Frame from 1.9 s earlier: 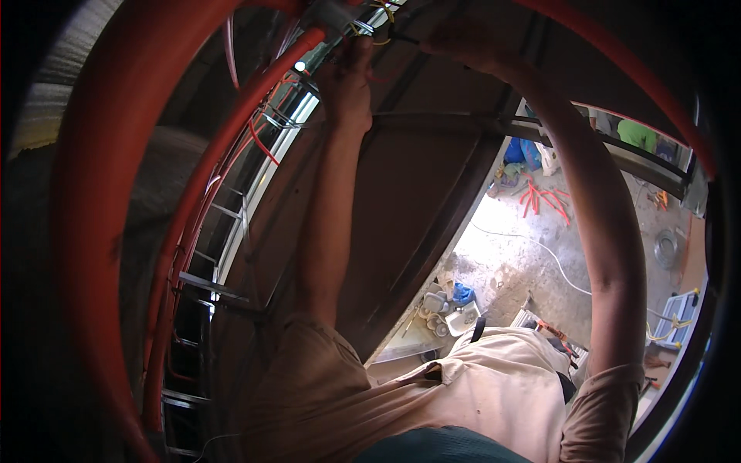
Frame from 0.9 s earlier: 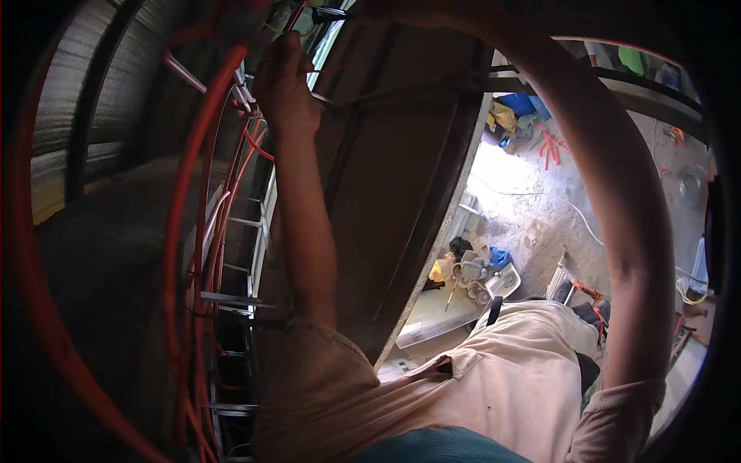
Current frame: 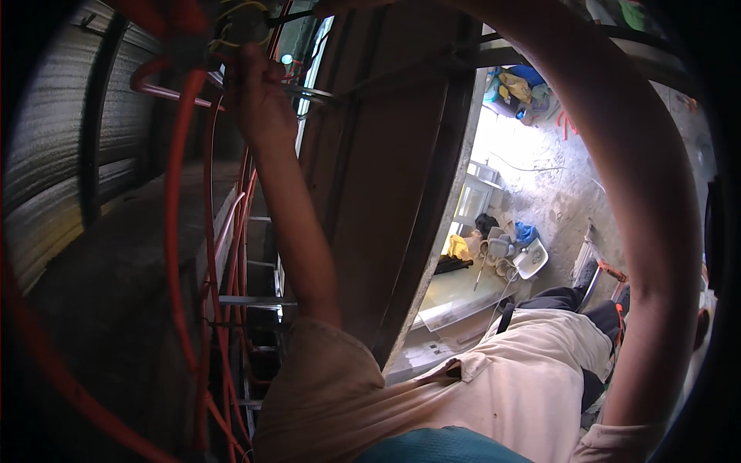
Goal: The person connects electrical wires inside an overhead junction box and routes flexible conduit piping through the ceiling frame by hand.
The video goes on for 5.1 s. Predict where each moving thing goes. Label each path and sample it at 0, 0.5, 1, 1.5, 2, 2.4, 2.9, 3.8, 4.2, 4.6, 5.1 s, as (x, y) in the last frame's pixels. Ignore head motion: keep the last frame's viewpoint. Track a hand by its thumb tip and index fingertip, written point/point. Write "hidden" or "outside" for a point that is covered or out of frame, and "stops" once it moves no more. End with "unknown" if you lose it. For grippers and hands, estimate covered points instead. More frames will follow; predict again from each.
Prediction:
black electrical tape: (308, 13) (301, 14) (273, 9) (275, 7) (280, 7) (278, 8) hidden hidden outside (303, 2) (302, 10)
left hand: (251, 50)/(248, 51) (246, 51)/(250, 55) (246, 49)/(247, 50) (234, 51)/(233, 25) (235, 39)/(240, 24) (236, 42)/(248, 30) (234, 53)/(254, 44) (236, 46)/(247, 32) (246, 37)/(250, 26) (245, 37)/(228, 28) (242, 47)/(225, 30)
right hand: (317, 11)/outside (317, 12)/outside outside outside outside outside outside outside outside outside (305, 4)/outside

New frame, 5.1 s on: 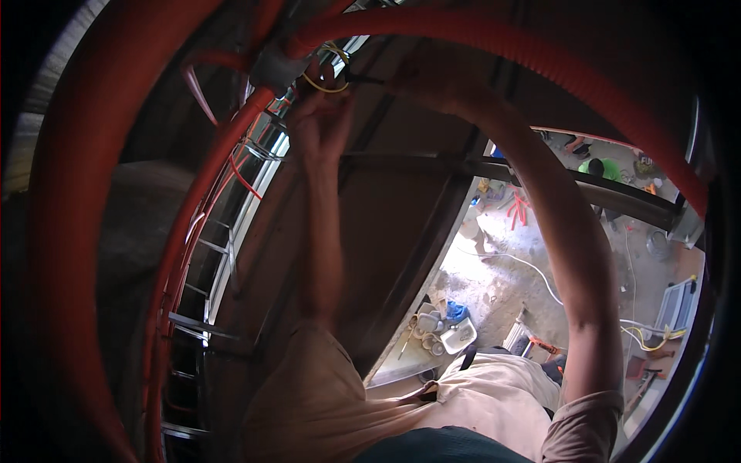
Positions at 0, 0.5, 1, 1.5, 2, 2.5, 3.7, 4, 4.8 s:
black electrical tape: (382, 82) (377, 78) (357, 82) (355, 90) (354, 94) (350, 84) hidden hidden hidden
yellow electrical wires: (329, 72) (323, 77) (325, 77) (326, 82) (332, 89) (331, 95) hidden hidden hidden
left hand: (320, 86)/(308, 59) (308, 115)/(297, 93) (314, 119)/(316, 105) (306, 114)/(309, 102) (313, 93)/(315, 91) (316, 91)/(322, 92) (294, 101)/(294, 90) (320, 91)/(316, 77) (315, 109)/(310, 92)
right hand: (391, 81)/(402, 76) (377, 78)/(377, 67) (361, 88)/(367, 85) (370, 94)/(366, 91) (358, 101)/(363, 101) (353, 87)/(354, 83) (307, 68)/(300, 65) (383, 53)/(379, 39) (318, 90)/(324, 77)

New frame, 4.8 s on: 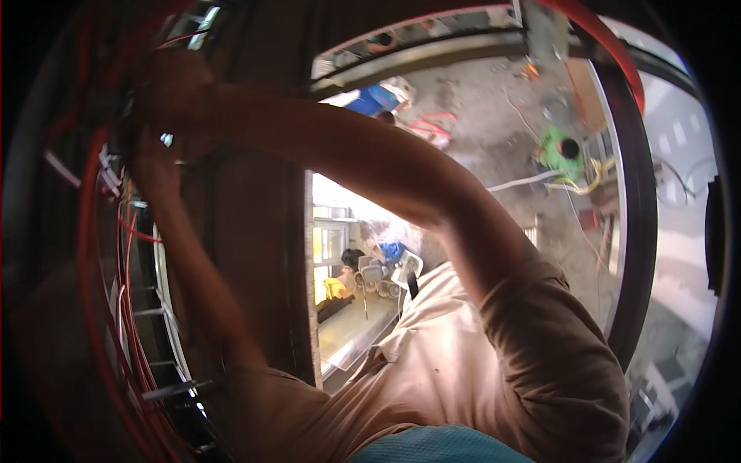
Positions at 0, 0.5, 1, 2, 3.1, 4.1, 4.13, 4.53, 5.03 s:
left hand: (154, 132)/(146, 120) (146, 131)/(142, 116) (154, 120)/(146, 110) (145, 114)/(146, 112) (148, 113)/(156, 116) (147, 113)/(155, 117) (148, 112)/(156, 117) (147, 112)/(154, 112) (140, 116)/(149, 119)
right hand: (144, 112)/(147, 98) (153, 109)/(145, 88) (162, 130)/(155, 84) (201, 104)/(212, 99) (156, 71)/(156, 64) (145, 61)/(133, 58) (140, 65)/(132, 60) (139, 92)/(123, 74) (173, 68)/(172, 43)

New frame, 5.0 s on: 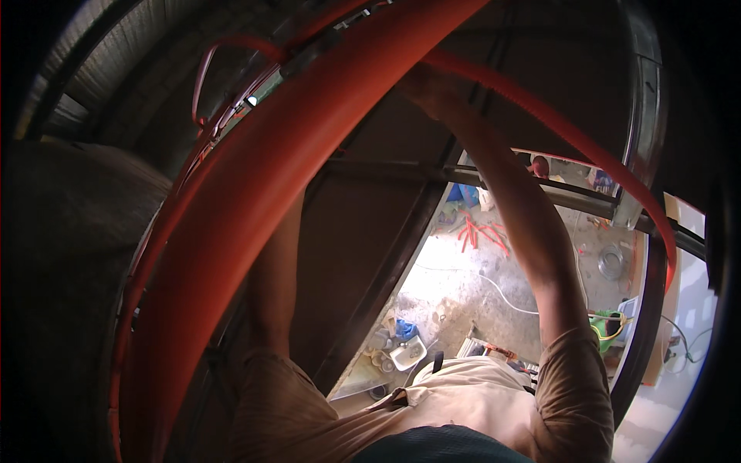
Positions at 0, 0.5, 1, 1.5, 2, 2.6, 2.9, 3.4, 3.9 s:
black electrical tape: hidden (402, 87) (396, 84) (389, 91) (393, 100) (398, 112) (401, 119) hidden hidden
right hand: (378, 75)/(380, 51) (418, 100)/(411, 77) (432, 98)/(427, 61) (395, 93)/(391, 89) (383, 97)/(380, 91) (404, 110)/(404, 114) (411, 131)/(411, 127) (386, 60)/(377, 46) (415, 40)/(411, 24)

